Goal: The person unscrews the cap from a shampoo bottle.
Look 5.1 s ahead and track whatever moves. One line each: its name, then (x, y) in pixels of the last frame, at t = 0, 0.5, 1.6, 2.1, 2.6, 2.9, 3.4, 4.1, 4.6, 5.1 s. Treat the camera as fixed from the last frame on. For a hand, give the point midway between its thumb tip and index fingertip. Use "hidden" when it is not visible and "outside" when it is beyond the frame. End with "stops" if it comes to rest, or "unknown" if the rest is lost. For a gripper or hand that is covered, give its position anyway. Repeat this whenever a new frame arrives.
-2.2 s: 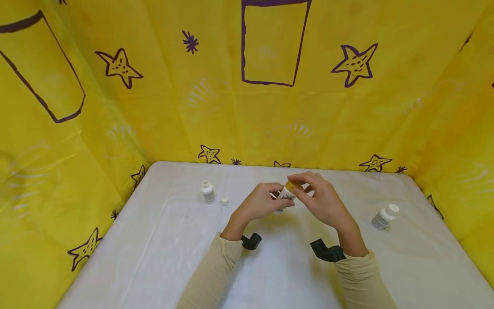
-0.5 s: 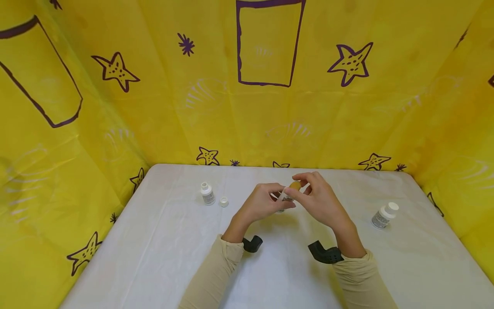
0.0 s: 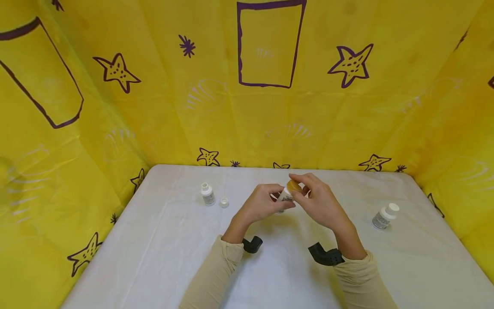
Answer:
white oval shampoo bottle: (285, 197) (285, 199) (270, 182) (246, 170) (239, 177) stops
orange oval cap: (293, 186) (295, 188) (292, 180) (273, 177) (259, 183) (255, 186) (254, 190) stops
left hand: (291, 204) (292, 205) (276, 183) (251, 167) (242, 175) (239, 177) (238, 177) (235, 173) (242, 159) (273, 167)
right hand: (288, 185) (288, 189) (286, 182) (270, 179) (257, 186) (255, 188) (254, 192) (259, 192) (273, 186) (297, 177)

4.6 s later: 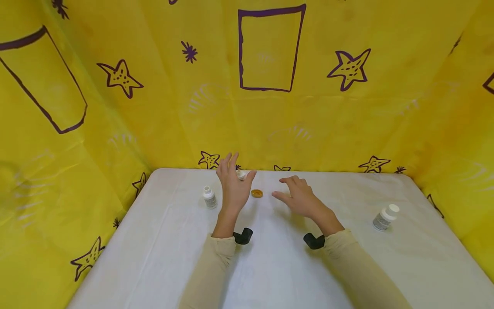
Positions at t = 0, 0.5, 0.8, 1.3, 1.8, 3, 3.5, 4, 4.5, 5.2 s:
white round shampoo bottle: (384, 219) (384, 219) (384, 219) (384, 219) (384, 219) (383, 217) (383, 218) (377, 215) (360, 208) (329, 195)
white round cap: (393, 209) (393, 209) (393, 209) (393, 209) (393, 209) (392, 207) (392, 209) (384, 204) (364, 193) (330, 181)
left hand: (244, 162) (274, 169) unknown
right hand: (274, 188) (298, 179) (320, 175) (365, 177) (386, 185) (392, 209) (388, 212) (380, 205) (362, 193) (327, 181)

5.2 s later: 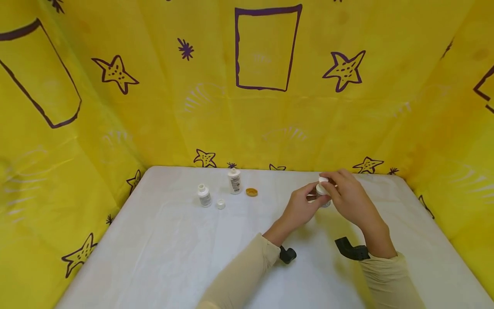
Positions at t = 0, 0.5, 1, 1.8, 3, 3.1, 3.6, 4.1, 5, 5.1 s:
white round shampoo bottle: (323, 195) (304, 190) (297, 192) (291, 196) stops
white round cap: (323, 181) (308, 178) (303, 182) (300, 185) stops
left hand: (328, 192) (310, 190) (305, 195) (299, 198) stops
right hand: (321, 181) (304, 178) (299, 184) (294, 190) stops

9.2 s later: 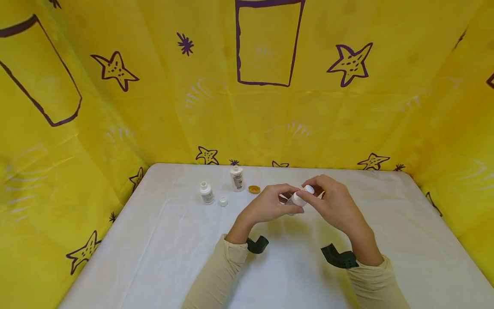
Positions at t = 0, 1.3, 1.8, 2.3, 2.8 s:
white round shampoo bottle: (297, 201) (298, 170) (303, 171) (304, 176) (303, 175)
white round cap: (309, 190) (314, 175) (323, 177) (321, 184) (320, 186)
left hand: (303, 204) (301, 170) (307, 171) (307, 177) (304, 177)
right hand: (300, 193) (312, 176) (320, 178) (318, 186) (318, 190)

